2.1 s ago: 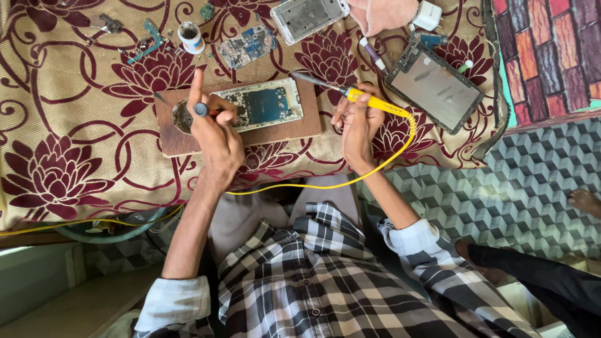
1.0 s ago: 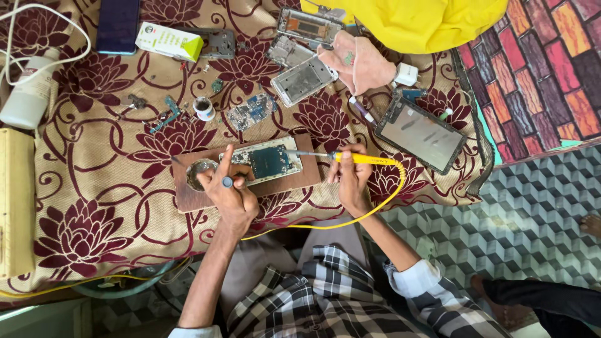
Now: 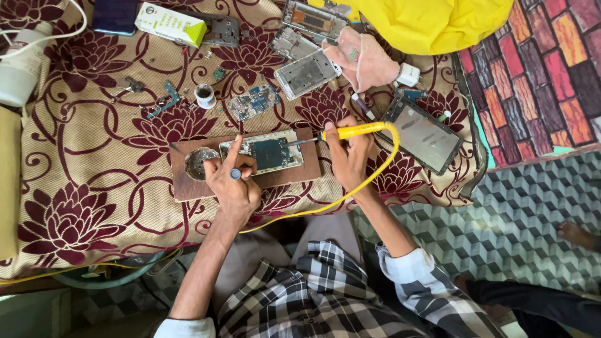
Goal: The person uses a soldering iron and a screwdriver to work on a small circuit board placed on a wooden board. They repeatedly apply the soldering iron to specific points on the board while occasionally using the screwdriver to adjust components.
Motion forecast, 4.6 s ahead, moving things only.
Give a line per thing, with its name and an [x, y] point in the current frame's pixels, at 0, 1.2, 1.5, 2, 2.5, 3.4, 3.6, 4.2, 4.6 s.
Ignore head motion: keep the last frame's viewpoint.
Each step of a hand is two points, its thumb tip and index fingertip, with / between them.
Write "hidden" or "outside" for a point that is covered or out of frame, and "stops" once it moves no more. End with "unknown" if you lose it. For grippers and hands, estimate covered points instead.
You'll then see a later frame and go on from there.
yellow soldering iron: [334, 134] [319, 109] [320, 113] [322, 117] [328, 114] [339, 120] [340, 123] [334, 129] [348, 141]
left hand: [241, 163]/[238, 137] [239, 159]/[212, 149] [238, 159]/[220, 142] [238, 161]/[225, 139] [240, 164]/[226, 141] [244, 171]/[236, 145] [245, 170]/[237, 145] [246, 169]/[237, 145] [243, 168]/[230, 142]
right hand: [330, 125]/[335, 137] [298, 106]/[313, 117] [302, 106]/[313, 119] [303, 112]/[315, 129] [316, 110]/[329, 108] [323, 113]/[334, 132] [330, 116]/[338, 135] [329, 122]/[327, 137] [350, 131]/[349, 139]

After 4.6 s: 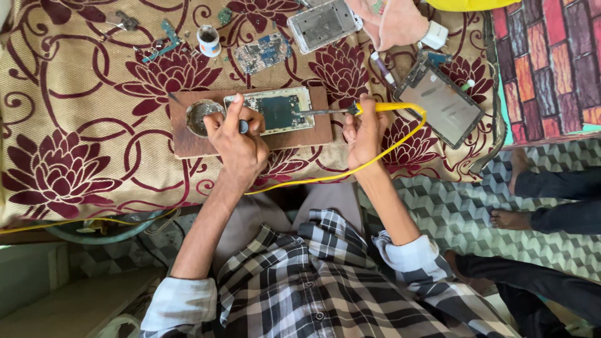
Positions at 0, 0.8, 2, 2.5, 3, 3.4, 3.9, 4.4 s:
yellow soldering iron: [362, 108] [366, 119] [364, 118] [361, 118] [360, 117] [366, 117] [367, 119] [373, 117]
left hand: [248, 127]/[238, 95] [245, 118]/[232, 92] stops
right hand: [365, 97]/[363, 106] [369, 117]/[368, 113] [366, 116]/[355, 121] [362, 116]/[356, 116] [360, 113]/[361, 114] [369, 115]/[367, 112] [371, 118]/[368, 117] [374, 119]/[377, 111]

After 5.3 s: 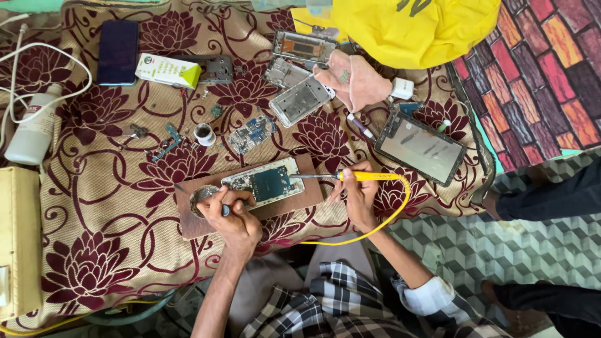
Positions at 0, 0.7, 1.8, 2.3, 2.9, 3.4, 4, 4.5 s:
yellow soldering iron: [348, 176] [347, 173] [347, 177] [346, 175] [345, 173] [348, 173] [313, 185] [298, 180]
small screwdriver with dark cap: [225, 209] [225, 207] [228, 208] [228, 207] [210, 206] [219, 202] stops
left hand: [234, 198]/[225, 186] [234, 194]/[224, 182] [233, 198]/[225, 185] [235, 196]/[224, 184] [220, 195]/[205, 186] [230, 193]/[219, 183] stops
right hand: [346, 169]/[347, 174] [347, 170]/[346, 173] [346, 170]/[348, 177] [345, 170]/[346, 173] [343, 168]/[345, 171] [346, 171]/[345, 171] [308, 182]/[313, 186] [286, 176]/[295, 183]

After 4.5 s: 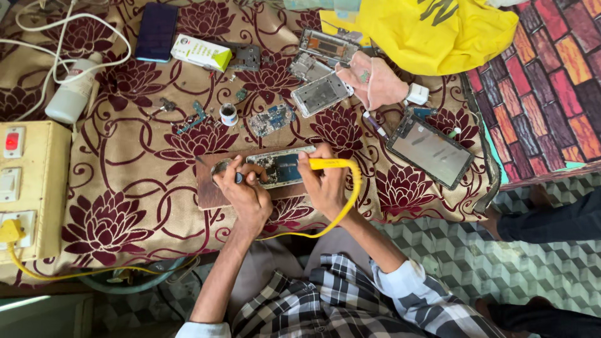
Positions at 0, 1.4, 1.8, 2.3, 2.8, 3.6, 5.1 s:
yellow soldering iron: [314, 163] [311, 136] [316, 144] [322, 156] [328, 166] [317, 144] [314, 159]
right hand: [302, 159]/[310, 166] [294, 134]/[309, 150] [298, 140]/[310, 152] [309, 149]/[313, 161] [326, 156]/[325, 168] [304, 137]/[313, 153] [302, 149]/[313, 165]

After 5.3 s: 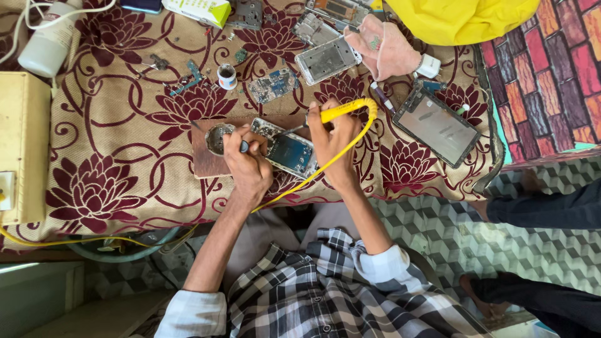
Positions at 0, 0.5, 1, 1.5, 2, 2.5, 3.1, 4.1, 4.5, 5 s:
yellow soldering iron: [326, 115] [324, 112] [328, 113] [325, 123] [333, 126] [328, 104] [329, 114] [335, 122] [323, 110] [366, 124]
small screwdriver with dark cap: [244, 146] [246, 146] [243, 147] [242, 142] [242, 142] [245, 141] [242, 141] [241, 142] [239, 137] [234, 140]
opened white phone with blue circuit board: [285, 148] [287, 141] [284, 141] [284, 138] [287, 137] [286, 135] [287, 137] [288, 141] [280, 131] [278, 131]
right hand: [312, 106]/[319, 124] [309, 103]/[319, 122] [316, 104]/[322, 122] [311, 111]/[321, 130] [320, 114]/[327, 131] [315, 99]/[325, 116] [314, 103]/[326, 124] [323, 111]/[326, 129] [310, 101]/[318, 121] [366, 111]/[367, 120]

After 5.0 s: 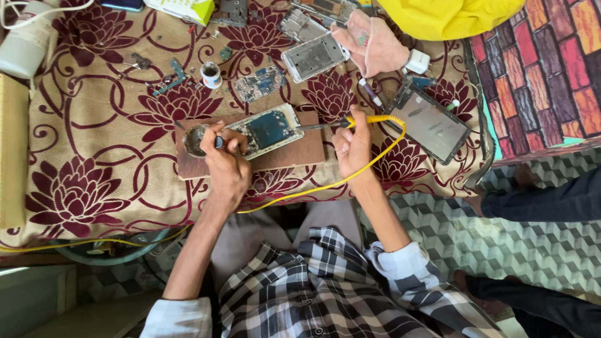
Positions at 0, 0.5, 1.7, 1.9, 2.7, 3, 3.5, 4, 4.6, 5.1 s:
yellow soldering iron: [354, 121] [363, 126] [360, 128] [359, 129] [346, 132] [345, 133] [345, 134] [346, 136] stops
small screwdriver with dark cap: [219, 142] [222, 114] [253, 96] [237, 111] [195, 146] [200, 142] [203, 144] [202, 142] [200, 143] [206, 142]
left hand: [228, 141]/[219, 125] [232, 114]/[215, 91] [259, 101]/[259, 82] [247, 111]/[243, 92] [207, 141]/[184, 122] [210, 138]/[192, 117] [211, 138]/[188, 118] [210, 137]/[184, 116] [211, 141]/[190, 119] [214, 136]/[196, 117]
right hand: [354, 108]/[355, 117] [372, 117]/[361, 129] [370, 121]/[360, 131] [367, 120]/[359, 131] [348, 123]/[343, 132] [346, 125]/[343, 133] [347, 126]/[343, 136] [349, 128]/[349, 140] stops

